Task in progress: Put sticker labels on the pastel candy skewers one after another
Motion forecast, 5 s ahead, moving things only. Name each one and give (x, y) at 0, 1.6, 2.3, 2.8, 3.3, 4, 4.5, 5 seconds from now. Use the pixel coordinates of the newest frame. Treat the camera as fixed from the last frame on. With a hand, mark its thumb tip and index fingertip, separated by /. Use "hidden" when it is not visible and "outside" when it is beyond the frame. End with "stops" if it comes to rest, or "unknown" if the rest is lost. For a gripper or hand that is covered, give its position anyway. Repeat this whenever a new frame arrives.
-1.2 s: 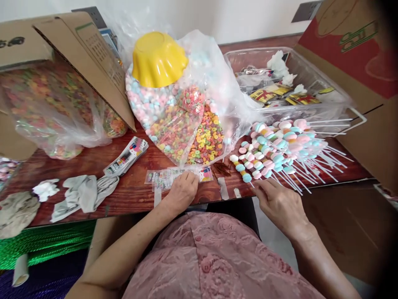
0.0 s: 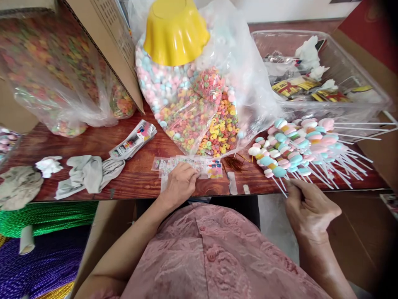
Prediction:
blue, orange and white candy skewer: (266, 161) (281, 163) (236, 184) (264, 163) (227, 168) (215, 170) (211, 178) (202, 177)
clear printed candy wrapper: (189, 169) (255, 196) (228, 210) (229, 211) (196, 173) (190, 170) (196, 178) (194, 176)
left hand: (195, 173)/(196, 178) (245, 189)/(242, 195) (217, 206)/(215, 209) (217, 211)/(217, 212) (189, 170)/(184, 173) (190, 177)/(189, 177) (194, 184)/(193, 183) (208, 189)/(200, 179)
right hand: (288, 183)/(287, 182) (300, 191)/(300, 189) (259, 202)/(258, 203) (283, 189)/(284, 187) (256, 182)/(256, 181) (250, 174)/(245, 176) (247, 176)/(241, 181) (239, 178)/(226, 180)

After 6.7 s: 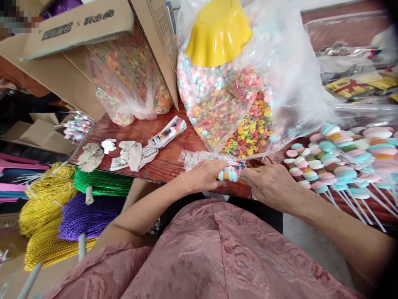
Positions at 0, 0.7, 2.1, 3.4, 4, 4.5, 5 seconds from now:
blue, orange and white candy skewer: (221, 175) (212, 177) (206, 175) (204, 173) (202, 178) (206, 167) (212, 171)
clear printed candy wrapper: (219, 175) (205, 176) (207, 175) (205, 173) (203, 177) (206, 166) (212, 167)
left hand: (225, 183)/(228, 174) (214, 197)/(205, 186) (211, 190)/(211, 183) (215, 186)/(206, 178) (217, 169)/(218, 169) (213, 153)/(212, 157) (214, 157)/(218, 150)
right hand: (251, 176)/(245, 179) (244, 177)/(232, 177) (237, 172)/(229, 174) (227, 174)/(218, 178) (224, 161)/(224, 164) (218, 154)/(212, 156) (215, 159)/(218, 163)

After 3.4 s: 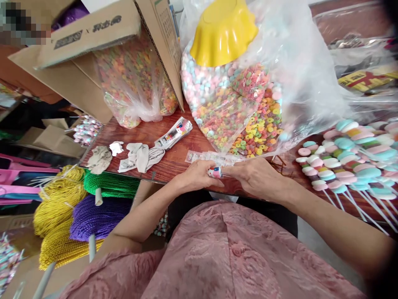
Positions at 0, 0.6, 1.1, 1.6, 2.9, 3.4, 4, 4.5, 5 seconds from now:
blue, orange and white candy skewer: (211, 173) (211, 178) (215, 167) (221, 171) (213, 177) (212, 174) (213, 182) (223, 184) (221, 178)
clear printed candy wrapper: (213, 173) (212, 177) (216, 165) (221, 167) (215, 173) (214, 172) (214, 180) (224, 183) (222, 176)
gold twist tie: hidden hidden hidden hidden hidden hidden (257, 170) (229, 163) (231, 162)
left hand: (224, 186)/(214, 178) (227, 169)/(227, 169) (223, 152)/(220, 156) (223, 157)/(226, 149) (230, 174)/(224, 182) (223, 166)/(220, 175) (224, 169)/(220, 172) (237, 170)/(236, 172) (233, 165)/(231, 171)
right hand: (237, 174)/(226, 178) (233, 161)/(233, 164) (228, 153)/(222, 156) (224, 158)/(227, 163) (232, 169)/(235, 175) (248, 171)/(237, 171) (257, 185)/(255, 191) (239, 169)/(228, 164) (235, 173)/(239, 172)

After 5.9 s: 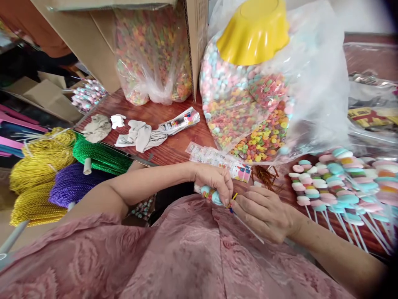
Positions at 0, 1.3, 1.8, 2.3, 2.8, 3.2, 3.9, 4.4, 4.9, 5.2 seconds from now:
blue, orange and white candy skewer: (210, 194) (220, 156) (176, 166) (150, 185) hidden hidden hidden hidden hidden hidden
clear printed candy wrapper: (212, 195) (222, 157) (177, 166) (150, 185) hidden hidden hidden hidden hidden hidden
pink, white and blue candy skewer: hidden hidden hidden hidden hidden outside (350, 178) (305, 181) (268, 182) (270, 181)
clear printed candy wrapper: hidden hidden hidden (220, 158) (220, 158) (220, 158) (218, 159) (221, 161) (224, 164) (227, 164)
right hand: (244, 215)/(232, 210) (236, 165)/(238, 165) (188, 167)/(189, 164) unknown

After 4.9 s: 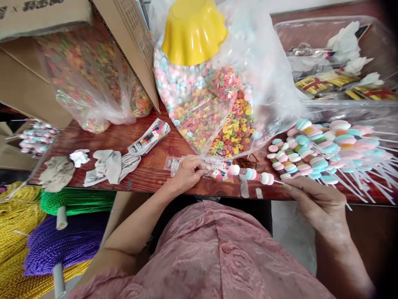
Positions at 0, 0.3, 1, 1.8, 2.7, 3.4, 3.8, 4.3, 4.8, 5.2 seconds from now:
pink, white and blue candy skewer: (250, 174) (251, 172) (246, 177) (252, 163) (238, 176) (229, 180) (228, 183) (222, 175) (216, 175) (211, 177)
clear printed candy wrapper: (205, 169) (208, 168) (204, 167) (200, 168) (202, 179) (199, 175) (202, 179) (203, 173) (208, 176) (205, 178)
left hand: (204, 169)/(201, 174) (208, 170)/(207, 171) (205, 172)/(212, 168) (208, 178)/(208, 174) (200, 175)/(196, 180) (201, 177)/(202, 178) (205, 182)/(209, 181) (211, 183)/(211, 177) (225, 194)/(214, 177) (220, 188)/(210, 183)
right hand: (284, 187)/(283, 187) (283, 186)/(282, 183) (276, 191)/(275, 190) (274, 183)/(275, 181) (264, 191)/(263, 191) (258, 191)/(256, 192) (258, 190)/(256, 193) (255, 185)/(250, 186) (248, 172)/(245, 178) (248, 175)/(243, 182)

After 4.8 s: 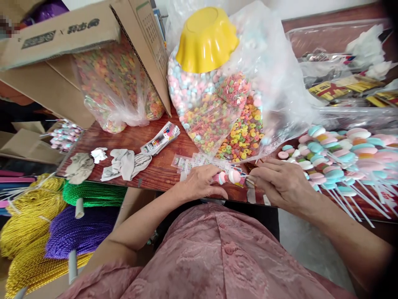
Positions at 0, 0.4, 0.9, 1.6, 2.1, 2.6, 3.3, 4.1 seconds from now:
pink, white and blue candy skewer: (223, 178) (217, 180) (217, 186) (215, 174) (217, 179) (212, 174) (210, 171) (201, 157)
clear printed candy wrapper: (215, 178) (211, 180) (213, 187) (208, 175) (212, 179) (207, 174) (211, 172) (203, 158)
left hand: (230, 197)/(220, 180) (226, 191)/(216, 185) (230, 214)/(222, 195) (209, 177)/(205, 175) (212, 181)/(209, 180) (208, 175)/(204, 174) (211, 170)/(209, 170) (207, 169)/(205, 165)
right hand: (254, 177)/(251, 182) (254, 179)/(249, 186) (246, 174)/(244, 179) (244, 177)/(243, 183) (245, 183)/(243, 188) (239, 176)/(241, 180) (225, 180)/(223, 185) (224, 161)/(215, 160)

